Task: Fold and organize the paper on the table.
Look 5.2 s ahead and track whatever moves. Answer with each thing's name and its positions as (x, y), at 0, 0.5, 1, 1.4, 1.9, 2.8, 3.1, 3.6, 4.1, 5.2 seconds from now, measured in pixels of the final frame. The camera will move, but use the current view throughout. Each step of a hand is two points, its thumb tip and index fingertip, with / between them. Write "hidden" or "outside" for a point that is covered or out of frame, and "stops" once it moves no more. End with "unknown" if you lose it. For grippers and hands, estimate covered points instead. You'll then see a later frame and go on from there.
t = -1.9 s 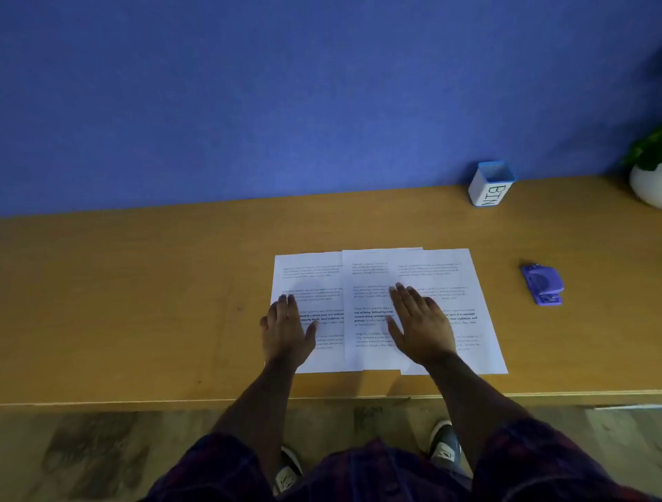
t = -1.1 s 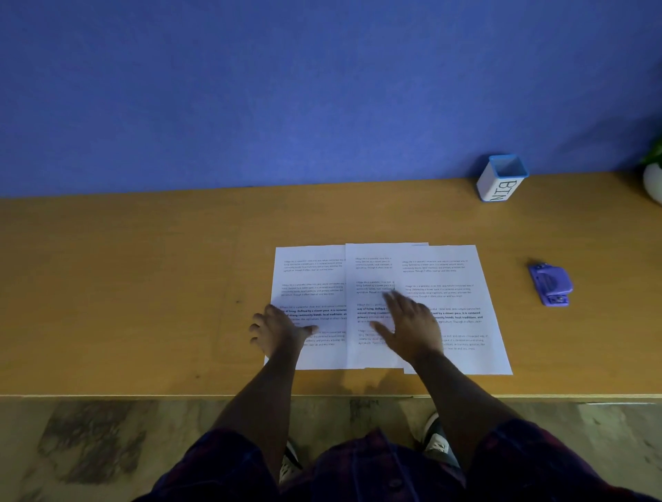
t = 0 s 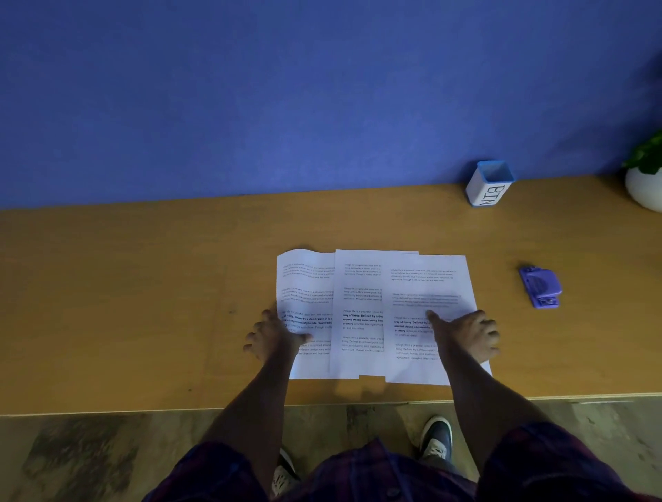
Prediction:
stack of printed white paper sheets: (372, 315) (370, 315) (361, 309) (362, 306) (368, 306) (357, 295) (350, 282) (341, 227) (343, 267) (354, 263)
left hand: (312, 339)/(270, 319) (316, 336)/(277, 312) (320, 324)/(299, 314) (308, 323)/(293, 311) (334, 315)/(310, 304) (338, 333)/(336, 319) (341, 321)/(339, 297) (324, 254)/(318, 237) (329, 281)/(324, 260) (334, 278)/(329, 260)
right hand: (425, 315)/(476, 327) (430, 314)/(466, 315) (412, 312)/(439, 297) (397, 319)/(423, 299) (401, 323)/(429, 295) (394, 289)/(410, 293) (374, 281)/(375, 276) (357, 243)/(361, 215) (364, 270)/(365, 254) (368, 278)/(373, 263)

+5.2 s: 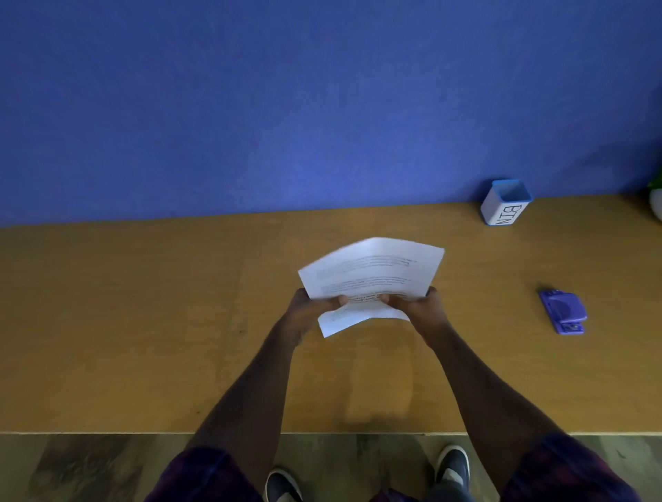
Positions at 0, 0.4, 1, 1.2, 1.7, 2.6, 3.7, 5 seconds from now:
stack of printed white paper sheets: (368, 286) (335, 245) (367, 259) (368, 277) (368, 308) (360, 286) (373, 293) (347, 254)
left hand: (347, 300)/(342, 281) (323, 271)/(323, 253) (294, 262)/(299, 265) (321, 291)/(317, 275) (322, 317)/(313, 305) (311, 271)/(306, 267) (347, 309)/(344, 286) (337, 285)/(333, 271)
right hand: (382, 301)/(387, 285) (411, 275)/(417, 270) (411, 266)/(413, 253) (410, 273)/(411, 262) (413, 307)/(415, 304) (422, 267)/(411, 258) (393, 293)/(395, 278) (403, 304)/(406, 289)

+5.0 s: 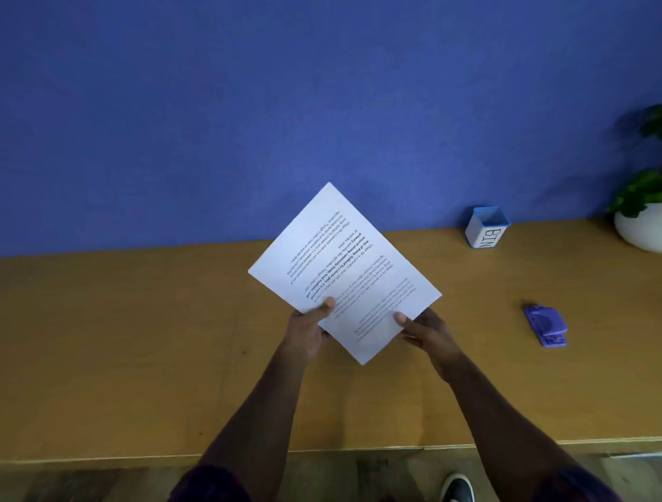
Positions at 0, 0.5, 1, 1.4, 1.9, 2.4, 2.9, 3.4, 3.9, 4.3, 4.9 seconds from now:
stack of printed white paper sheets: (344, 273) (373, 294) (369, 304) (367, 310) (365, 302) (369, 280) (386, 311) (382, 338) stops
left hand: (336, 302)/(332, 289) (318, 294)/(312, 292) (324, 314)/(317, 297) (328, 339)/(321, 318) (322, 319)/(318, 314) (354, 319)/(346, 309) (341, 328)/(343, 328) (344, 352)/(341, 357) (339, 361)/(337, 360) (363, 346)/(360, 348) (498, 349)/(490, 307)
right hand: (397, 318)/(399, 305) (425, 302)/(422, 293) (416, 306)/(416, 295) (407, 320)/(406, 308) (421, 298)/(431, 284) (385, 297)/(383, 286) (406, 319)/(408, 312) (419, 335)/(419, 331) (421, 342)/(424, 333) (432, 334)/(428, 333) (524, 327)/(533, 322)

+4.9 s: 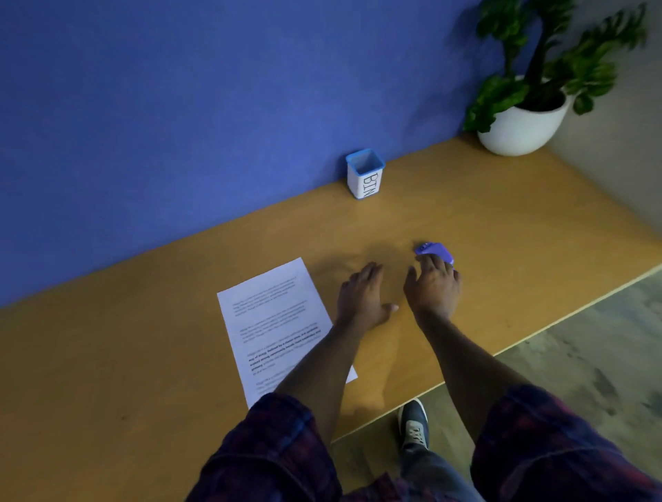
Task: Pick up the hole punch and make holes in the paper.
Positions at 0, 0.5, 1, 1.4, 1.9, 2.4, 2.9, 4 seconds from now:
purple hole punch: (435, 256) (433, 256) (434, 258) (410, 265) (356, 301) (336, 309) stops
left hand: (395, 306)/(379, 265) (429, 286)/(421, 243) (431, 266)/(421, 245) (412, 282)/(400, 253) (362, 324)/(347, 286) (283, 344)/(239, 338) (276, 346)/(214, 344) (248, 350)/(243, 354)
right hand: (414, 274)/(421, 266) (439, 253)/(451, 242) (438, 260)/(445, 258) (408, 266)/(418, 269) (354, 302)/(369, 305) (339, 311)/(346, 311) (335, 310)/(349, 308) (337, 307)/(343, 293)

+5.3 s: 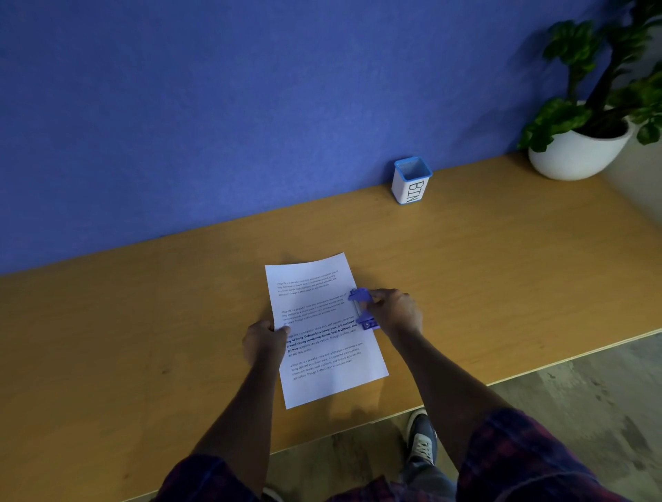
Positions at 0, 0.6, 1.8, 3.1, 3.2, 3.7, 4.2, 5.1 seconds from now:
purple hole punch: (364, 307) (364, 306) (368, 312) (362, 306) (362, 307) (363, 307) (371, 307) (463, 274)
left hand: (287, 329)/(282, 338) (349, 323)/(335, 284) (367, 331)/(361, 290) (316, 338)/(263, 333) (314, 335)/(265, 333) (298, 335)/(279, 334) (296, 336)/(263, 320) (298, 335)/(263, 320)
right hand: (372, 304)/(366, 293) (371, 305)/(370, 304) (365, 304)/(387, 299) (370, 299)/(370, 300) (369, 302)/(371, 302) (368, 306)/(373, 304) (375, 308)/(380, 312) (469, 271)/(472, 280)

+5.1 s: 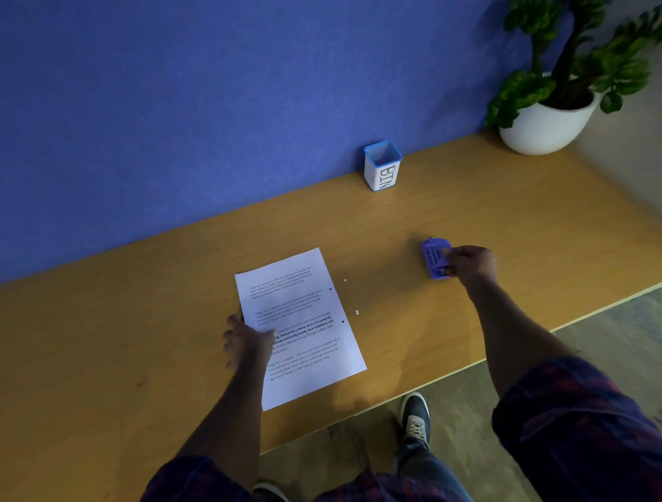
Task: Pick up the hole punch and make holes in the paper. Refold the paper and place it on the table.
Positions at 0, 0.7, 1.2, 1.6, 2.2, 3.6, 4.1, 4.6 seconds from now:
stack of printed white paper sheets: (297, 324) (297, 324) (297, 324) (297, 324) (295, 319) (251, 313) (244, 309) (234, 323)
purple hole punch: (438, 258) (449, 261) stops
left hand: (276, 334)/(240, 322) (275, 334)/(240, 323) (276, 335)/(239, 322) (278, 335)/(242, 327) (267, 330)/(260, 327) (231, 337)/(221, 322) (219, 339)/(217, 333) (210, 381)/(215, 368)
right hand: (444, 255)/(447, 263) (457, 258)/(456, 262) (463, 249)/(465, 249) (464, 248)/(468, 249) (352, 293)/(358, 281) (271, 316)/(272, 301) (290, 330)/(296, 333) (280, 333)/(279, 334)

